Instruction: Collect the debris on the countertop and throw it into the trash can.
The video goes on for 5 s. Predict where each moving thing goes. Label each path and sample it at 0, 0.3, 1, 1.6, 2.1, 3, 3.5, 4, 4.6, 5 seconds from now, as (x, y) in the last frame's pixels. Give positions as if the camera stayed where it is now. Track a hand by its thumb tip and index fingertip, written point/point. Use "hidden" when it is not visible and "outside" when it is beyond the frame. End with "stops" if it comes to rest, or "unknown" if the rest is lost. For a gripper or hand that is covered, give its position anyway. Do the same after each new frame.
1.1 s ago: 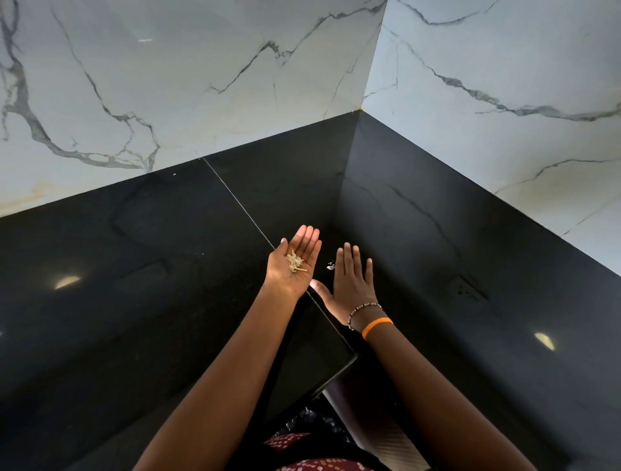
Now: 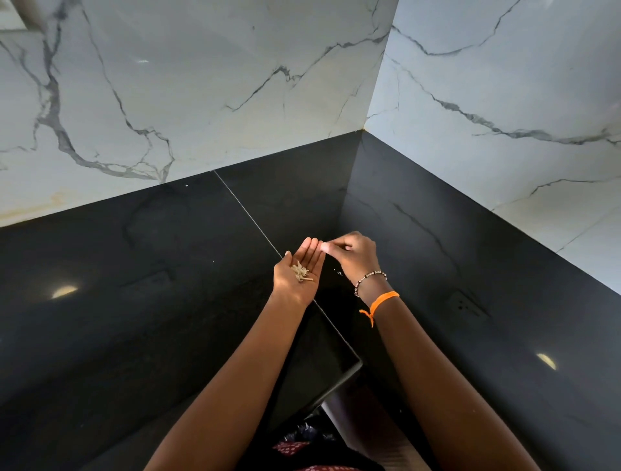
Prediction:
pile of beige debris scraps: (302, 272) (306, 274) (287, 269) (300, 273) (297, 274) (289, 268) (282, 269) (284, 271) (293, 272) (284, 275)
left hand: (292, 252)/(318, 240) (297, 252)/(321, 240) (276, 251)/(299, 235) (291, 252)/(315, 239) (288, 254)/(312, 240) (279, 249)/(301, 233) (273, 248)/(294, 233) (275, 249)/(298, 234) (284, 251)/(307, 235) (275, 254)/(297, 239)
right hand: (318, 242)/(323, 246) (311, 260)/(311, 258) (352, 279)/(325, 257) (343, 275)/(343, 268) (330, 249)/(332, 251) (328, 293)/(364, 271) (321, 262)/(336, 239) (308, 273)/(323, 246) (329, 269)/(325, 261) (325, 263)/(328, 262)

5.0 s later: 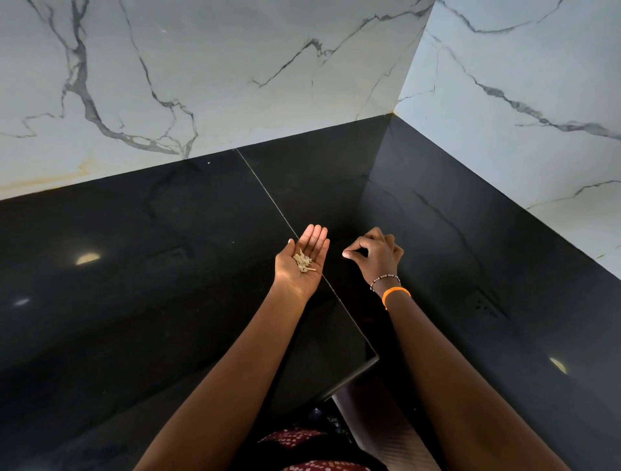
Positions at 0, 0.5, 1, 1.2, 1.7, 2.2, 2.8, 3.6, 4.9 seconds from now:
pile of beige debris scraps: (304, 261) (310, 263) (309, 261) (306, 260) (305, 262) (311, 264) (312, 270) (346, 368) hidden
left hand: (295, 240)/(320, 226) (301, 242)/(325, 229) (300, 240)/(325, 226) (297, 239)/(320, 225) (296, 241)/(319, 226) (304, 242)/(327, 228) (305, 248)/(330, 235) (346, 334)/(378, 331) (293, 437)/(306, 445)
right hand: (346, 252)/(348, 251) (321, 239)/(320, 242) (353, 244)/(338, 233) (336, 282)/(362, 261) (349, 255)/(351, 243) (347, 248)/(346, 248) (351, 236)/(349, 242) (365, 363)/(358, 361) outside/(314, 458)

